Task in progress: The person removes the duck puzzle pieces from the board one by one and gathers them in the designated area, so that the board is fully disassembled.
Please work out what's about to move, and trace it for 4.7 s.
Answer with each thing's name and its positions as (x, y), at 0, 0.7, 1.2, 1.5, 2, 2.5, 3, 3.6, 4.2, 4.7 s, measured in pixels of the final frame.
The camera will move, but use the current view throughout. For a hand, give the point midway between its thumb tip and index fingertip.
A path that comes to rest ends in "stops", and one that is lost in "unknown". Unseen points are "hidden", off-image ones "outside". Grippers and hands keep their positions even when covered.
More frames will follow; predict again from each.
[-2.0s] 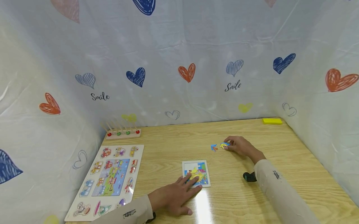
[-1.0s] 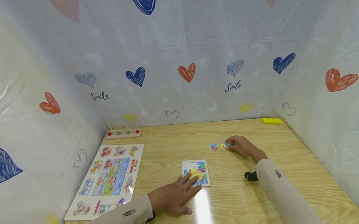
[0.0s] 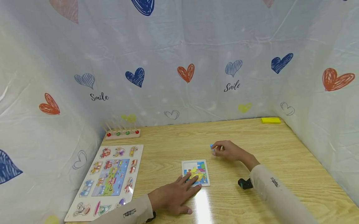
blue and green corner puzzle piece: (201, 165) (201, 165) (201, 166) (201, 166) (201, 166) (201, 166) (201, 165) (199, 163) (203, 160) (214, 154)
right hand: (211, 152) (201, 165) (198, 170) (198, 171) (197, 171) (198, 170) (197, 168) (195, 167) (201, 161) (212, 156)

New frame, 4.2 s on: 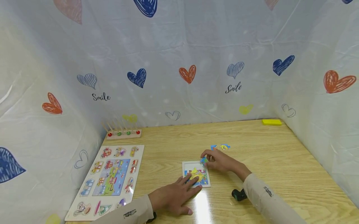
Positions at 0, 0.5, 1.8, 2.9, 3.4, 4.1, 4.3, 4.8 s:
blue and green corner puzzle piece: (204, 161) (215, 155) (237, 147) stops
right hand: (202, 162) (212, 157) (235, 147) (236, 146) (236, 146) (232, 145) (228, 146) (212, 151)

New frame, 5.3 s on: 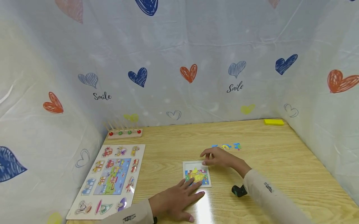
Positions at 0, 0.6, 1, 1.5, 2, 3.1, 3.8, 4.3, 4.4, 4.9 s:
blue, orange and yellow edge puzzle piece: (189, 172) (189, 172) (189, 173) (189, 173) (189, 173) (190, 172) (190, 169) (192, 165) (193, 165) (198, 163)
right hand: (200, 161) (193, 171) (192, 174) (192, 173) (192, 174) (189, 173) (190, 172) (192, 167) (192, 167) (196, 165)

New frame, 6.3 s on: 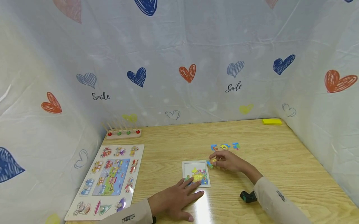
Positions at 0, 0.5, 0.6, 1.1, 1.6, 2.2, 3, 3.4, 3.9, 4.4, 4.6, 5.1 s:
blue, orange and yellow edge puzzle piece: (211, 163) (215, 164) (215, 164) (217, 162) (216, 159) stops
right hand: (210, 162) (214, 163) (215, 163) (216, 163) (215, 160) (217, 159) (218, 160) (217, 158) (208, 162) (200, 168) (198, 169) (197, 171)

